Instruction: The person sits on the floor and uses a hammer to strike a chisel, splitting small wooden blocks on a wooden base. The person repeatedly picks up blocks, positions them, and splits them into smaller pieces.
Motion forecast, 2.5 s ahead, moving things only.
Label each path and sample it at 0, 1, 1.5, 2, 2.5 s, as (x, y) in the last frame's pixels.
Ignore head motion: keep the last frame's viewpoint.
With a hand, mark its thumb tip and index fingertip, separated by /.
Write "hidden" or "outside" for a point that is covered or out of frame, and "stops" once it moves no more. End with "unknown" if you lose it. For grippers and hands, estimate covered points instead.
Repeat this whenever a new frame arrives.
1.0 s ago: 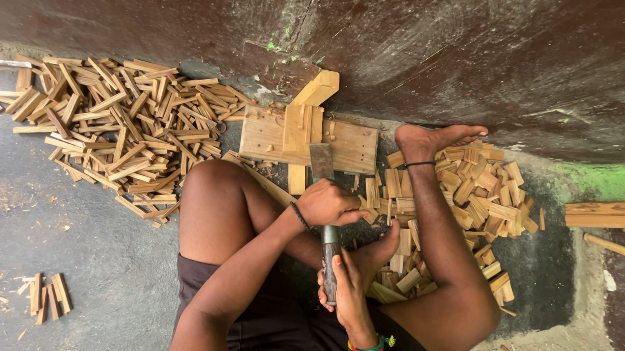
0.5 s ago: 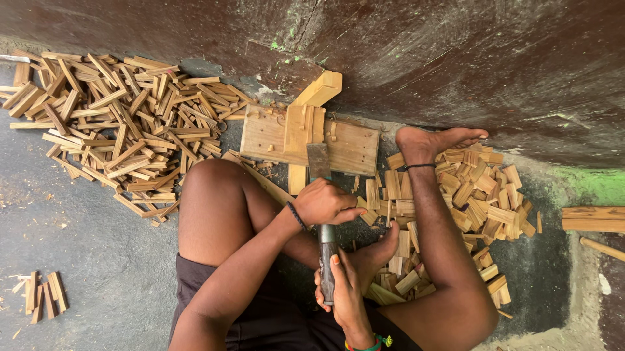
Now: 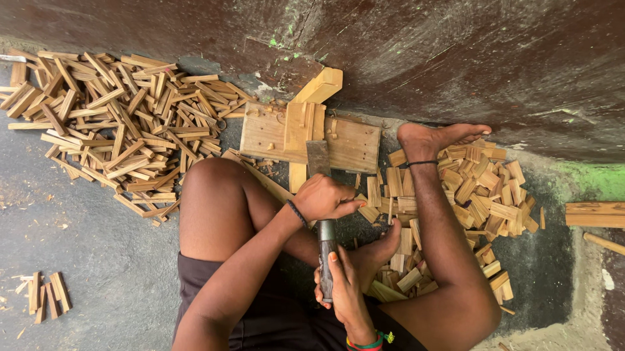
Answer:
wide steel chisel with dark handle: (325, 221) (320, 216) (321, 206) stops
left hand: (361, 206)/(341, 204) (357, 205)/(332, 198) (361, 196)/(333, 190) (359, 193)/(335, 187) (358, 198)/(339, 192)
right hand: (333, 254)/(322, 246) (320, 247)/(314, 243) (320, 238)/(315, 238) (323, 234)/(315, 233) (327, 239)/(319, 240)

